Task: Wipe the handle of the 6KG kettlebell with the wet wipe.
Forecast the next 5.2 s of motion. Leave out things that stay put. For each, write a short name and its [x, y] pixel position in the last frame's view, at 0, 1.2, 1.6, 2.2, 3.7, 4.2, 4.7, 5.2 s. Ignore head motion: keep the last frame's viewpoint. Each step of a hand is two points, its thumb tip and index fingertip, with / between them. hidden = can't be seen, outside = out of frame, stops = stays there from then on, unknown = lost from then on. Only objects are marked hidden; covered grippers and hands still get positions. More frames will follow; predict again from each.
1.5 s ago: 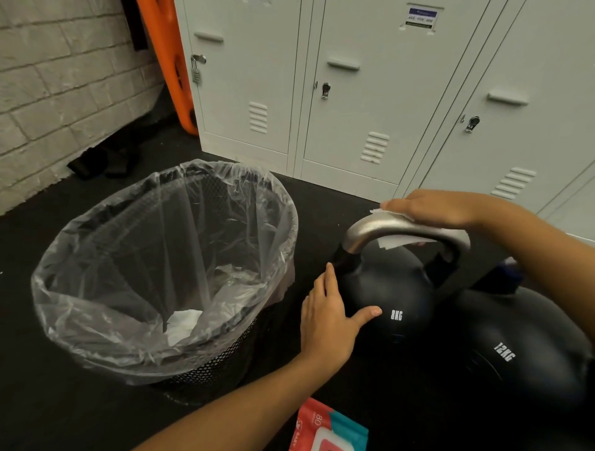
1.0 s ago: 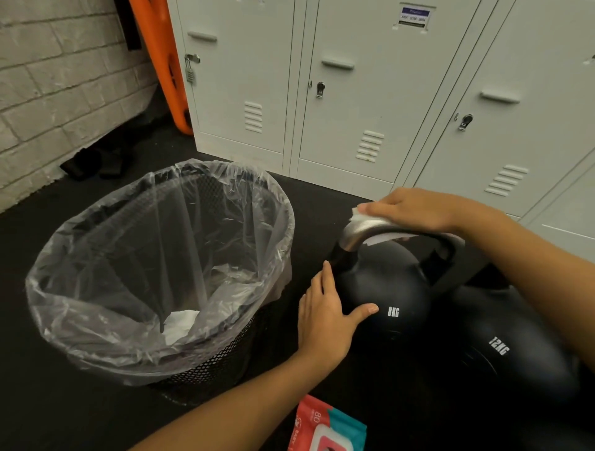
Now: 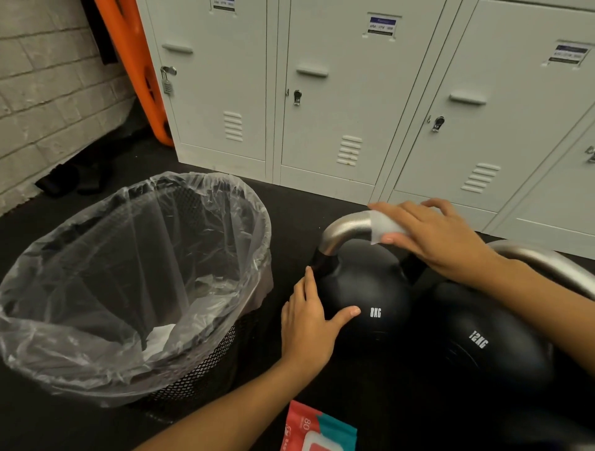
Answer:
white wet wipe: [386, 227] [400, 239] [368, 213] [396, 207] [421, 218] [415, 220] [424, 254] [401, 222]
left hand: [357, 304]/[306, 260] [356, 304]/[306, 260] [358, 304]/[306, 260] [356, 305]/[306, 261] [356, 308]/[308, 264] [357, 308]/[307, 263] [358, 308]/[308, 264] [362, 311]/[319, 261]
right hand: [384, 235]/[372, 206] [398, 203]/[398, 230] [375, 211]/[358, 213] [400, 206]/[397, 232] [424, 217]/[407, 227] [417, 214]/[404, 228] [426, 237]/[402, 244] [408, 220]/[395, 208]

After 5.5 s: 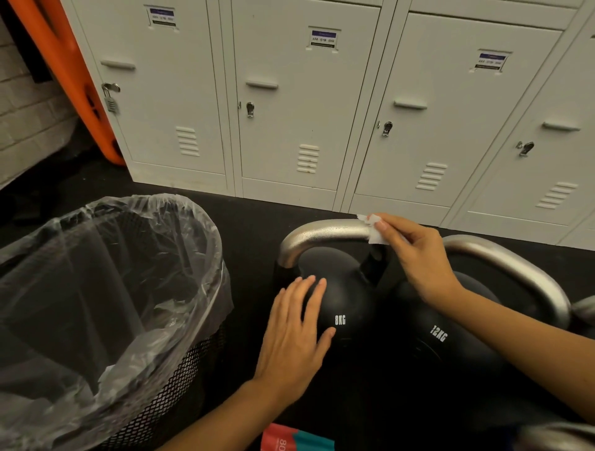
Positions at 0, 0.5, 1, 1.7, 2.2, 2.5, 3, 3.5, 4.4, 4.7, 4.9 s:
white wet wipe: [374, 229] [319, 238] [375, 234] [283, 250] [364, 230] [357, 224] [285, 236] [369, 227] [348, 227] [365, 247] [343, 221]
left hand: [333, 331]/[320, 279] [336, 342]/[328, 284] [334, 343]/[323, 288] [333, 342]/[320, 293] [333, 342]/[322, 288] [334, 343]/[322, 289] [334, 342]/[321, 288] [333, 342]/[321, 291] [333, 342]/[321, 291] [333, 344]/[326, 288] [327, 324]/[329, 288]
right hand: [378, 226]/[370, 214] [325, 238]/[310, 224] [376, 227]/[363, 216] [299, 263]/[282, 250] [368, 222]/[353, 219] [358, 216]/[357, 234] [299, 247]/[287, 232] [383, 239]/[365, 221] [352, 217]/[334, 220] [369, 219]/[356, 238] [345, 213]/[335, 227]

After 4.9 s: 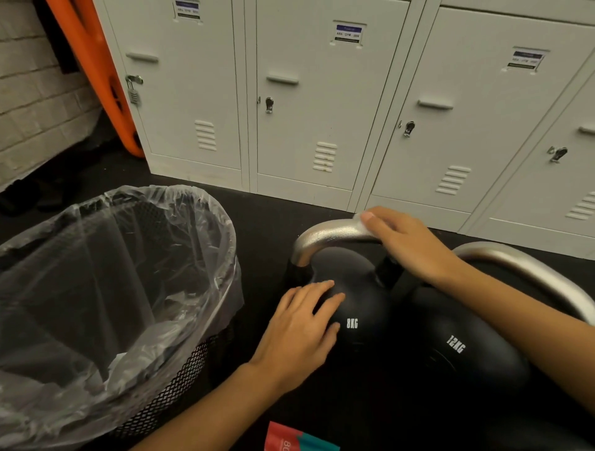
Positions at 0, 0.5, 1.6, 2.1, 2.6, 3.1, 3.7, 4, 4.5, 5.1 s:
white wet wipe: [361, 221] [378, 225] [365, 242] [367, 228] [381, 231] [329, 231] [313, 249] [316, 246] [299, 243] [317, 250]
left hand: [339, 327]/[343, 290] [361, 204]/[366, 190] [318, 277]/[292, 260] [311, 278]/[292, 260] [364, 210]/[363, 175] [325, 242]/[316, 219] [312, 243]/[313, 225] [313, 239]/[312, 223] [292, 232]/[314, 234] [305, 217]/[323, 231]
right hand: [363, 213]/[352, 227] [380, 201]/[366, 214] [363, 208]/[365, 233] [367, 210]/[365, 235] [384, 194]/[365, 185] [384, 212]/[363, 221] [380, 197]/[364, 230] [380, 199]/[366, 230] stops

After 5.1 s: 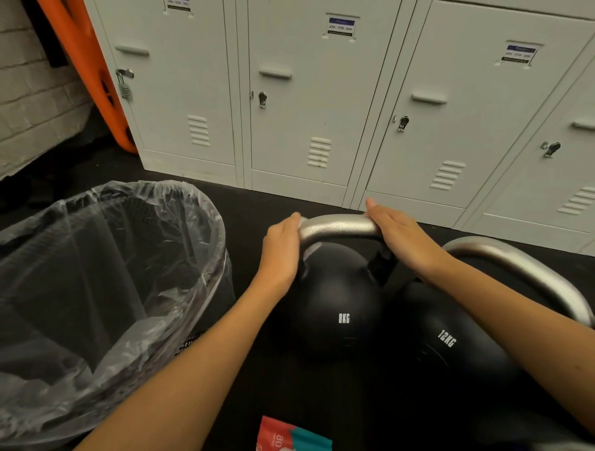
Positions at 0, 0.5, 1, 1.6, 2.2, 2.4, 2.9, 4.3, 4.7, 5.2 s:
white wet wipe: [309, 245] [326, 212] [314, 245] [309, 248] [306, 252] [296, 257] [375, 224] [289, 244] [351, 230] [366, 243]
left hand: [296, 212]/[315, 226] [316, 201]/[328, 216] [305, 209]/[318, 223] [316, 211]/[324, 235] [289, 224]/[312, 242] [281, 238]/[304, 239] [366, 228]/[355, 201] [336, 301]/[285, 245] [337, 300]/[274, 238] [336, 299]/[272, 239]
right hand: [370, 198]/[357, 225] [369, 199]/[356, 225] [369, 200]/[356, 225] [368, 200]/[359, 229] [368, 200]/[368, 229] [370, 199]/[360, 227] [403, 198]/[389, 200] [305, 251]/[283, 239] [359, 235]/[343, 206] [364, 200]/[364, 233]

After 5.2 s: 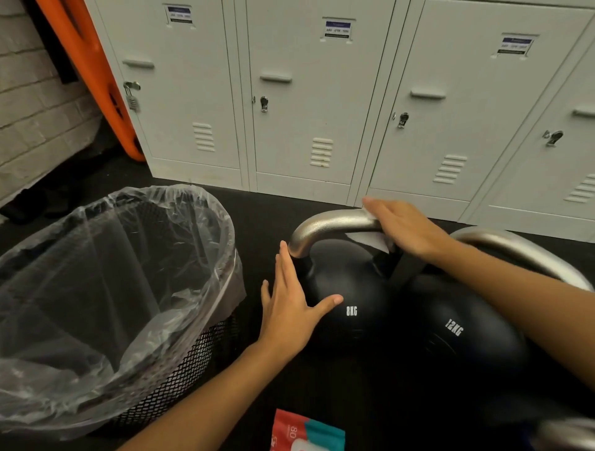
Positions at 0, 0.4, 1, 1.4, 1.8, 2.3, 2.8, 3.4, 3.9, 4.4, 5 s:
white wet wipe: [370, 236] [301, 236] [309, 223] [296, 236] [303, 234] [343, 222] [312, 228] [338, 235] [341, 230] [317, 223] [301, 237]
left hand: [343, 292]/[279, 236] [342, 291]/[281, 238] [343, 292]/[281, 237] [343, 293]/[273, 236] [342, 293]/[276, 245] [342, 295]/[278, 243] [341, 295]/[279, 247] stops
right hand: [366, 195]/[367, 227] [324, 251]/[294, 228] [332, 244]/[308, 237] [310, 244]/[296, 244] [317, 240]/[297, 231] [338, 201]/[342, 225] [309, 207]/[313, 215] [336, 205]/[340, 210] [360, 244]/[335, 217] [344, 246]/[311, 235] [315, 244]/[295, 228]

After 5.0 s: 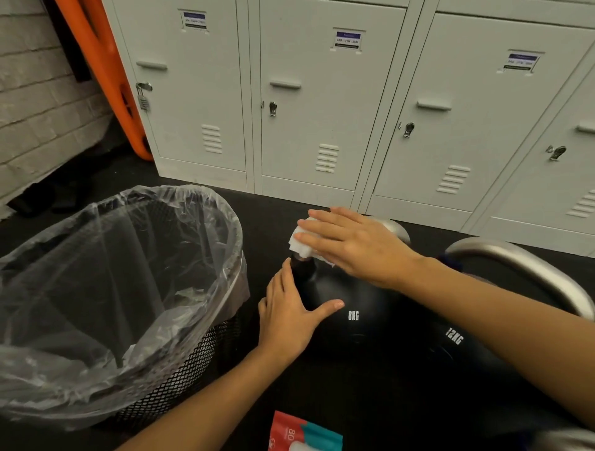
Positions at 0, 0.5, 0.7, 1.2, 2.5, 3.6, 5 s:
white wet wipe: [306, 241] [376, 221] [327, 224] [374, 239] [371, 222] [375, 227] [310, 261]
left hand: [343, 298]/[284, 253] [343, 299]/[287, 252] [343, 299]/[285, 253] [342, 299]/[289, 253] [342, 299]/[285, 252] [365, 211]/[364, 196] [306, 252]/[298, 228]
right hand: [320, 249]/[301, 232] [384, 209]/[390, 238] [336, 205]/[339, 226] [376, 204]/[376, 228] [382, 207]/[377, 230] [397, 207]/[382, 185] [395, 217]/[376, 219]

